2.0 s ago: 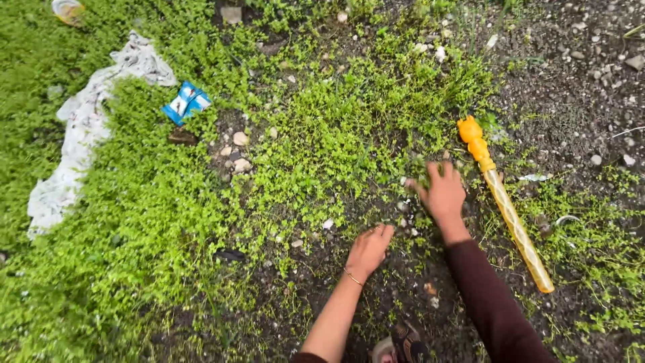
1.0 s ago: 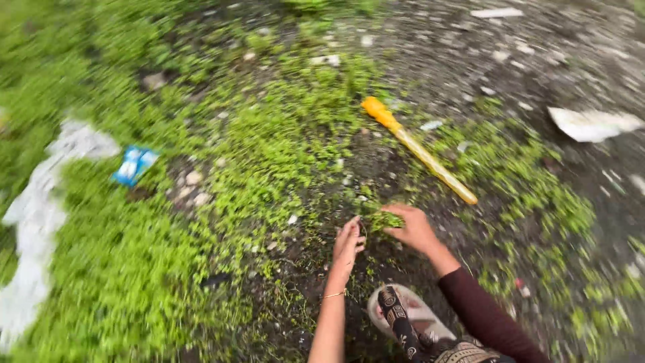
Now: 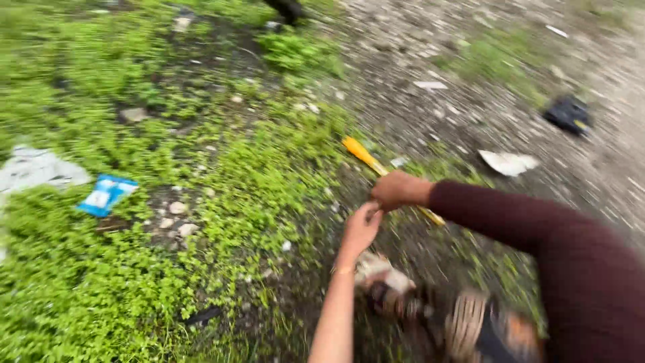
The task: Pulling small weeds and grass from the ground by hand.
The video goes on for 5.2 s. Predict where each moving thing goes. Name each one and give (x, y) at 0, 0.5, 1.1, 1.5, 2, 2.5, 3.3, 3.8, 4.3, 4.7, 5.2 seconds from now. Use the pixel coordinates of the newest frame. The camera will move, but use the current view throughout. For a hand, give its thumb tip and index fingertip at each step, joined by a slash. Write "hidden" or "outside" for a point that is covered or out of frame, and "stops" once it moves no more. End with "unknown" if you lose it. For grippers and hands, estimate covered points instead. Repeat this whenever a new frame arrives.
handful of leafy green weeds: hidden (322, 115) (328, 122) (342, 133) (257, 173) (244, 167) (243, 182) (224, 210) (272, 193) (250, 166) (290, 216)
bunch of green weed sprigs: hidden hidden (276, 174) (268, 183) (246, 236) (216, 226) (240, 237) (251, 228) (262, 219) (273, 290) (182, 278)
left hand: (381, 212)/(378, 204) (286, 217)/(268, 213) (297, 193)/(293, 176) (275, 194)/(277, 195) (247, 239)/(252, 237) (228, 227)/(219, 221) (254, 249)/(246, 242) (285, 218)/(264, 214) (272, 232)/(268, 226) (287, 292)/(272, 293) (218, 263)/(182, 274)
right hand: (382, 210)/(384, 201) (309, 123)/(322, 117) (340, 113)/(338, 114) (347, 115)/(344, 122) (258, 178)/(249, 166) (237, 169)/(247, 168) (244, 187)/(247, 181) (230, 221)/(217, 207) (269, 197)/(266, 192) (244, 192)/(239, 167) (284, 219)/(292, 217)

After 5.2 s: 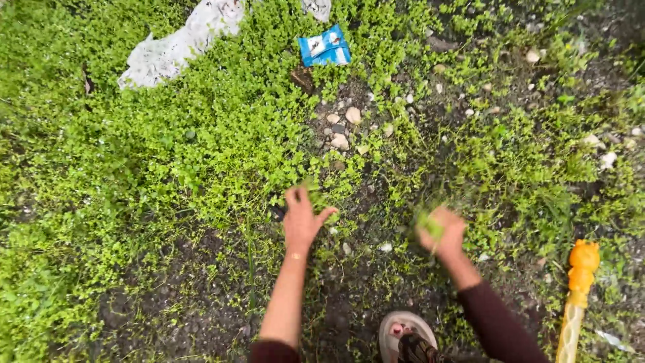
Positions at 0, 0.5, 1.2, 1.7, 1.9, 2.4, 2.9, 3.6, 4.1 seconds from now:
handful of leafy green weeds: (430, 225) (392, 188) (388, 253) (299, 223) (304, 230) (253, 202) (236, 198) (260, 207) (214, 292)
bunch of green weed sprigs: (302, 192) (323, 179) (291, 275) (255, 256) (284, 256) (193, 286) (207, 238) (204, 258) (155, 326)
left hand: (337, 208)/(305, 179) (330, 185)/(327, 181) (293, 266)/(295, 265) (263, 254)/(257, 246) (294, 266)/(285, 253) (199, 282)/(181, 276) (220, 243)/(212, 236) (210, 259)/(211, 260) (161, 334)/(161, 323)
right hand: (422, 219)/(430, 226) (383, 195)/(395, 182) (394, 254)/(385, 246) (298, 245)/(286, 224) (306, 229)/(298, 224) (239, 218)/(252, 195) (235, 197)/(225, 193) (262, 214)/(253, 204) (206, 313)/(206, 293)

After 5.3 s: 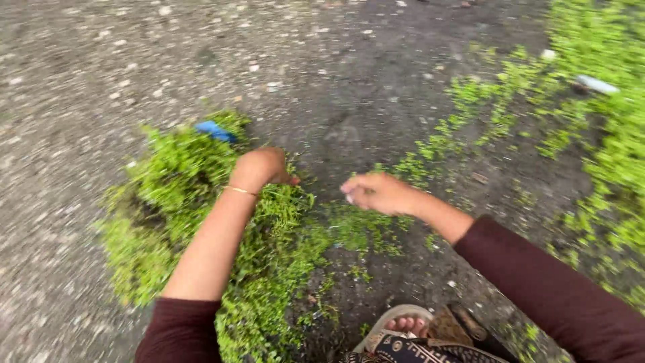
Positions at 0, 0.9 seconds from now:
left hand: (295, 188)/(276, 173) (504, 220)/(484, 206)
right hand: (356, 195)/(343, 190) (575, 300)/(584, 310)

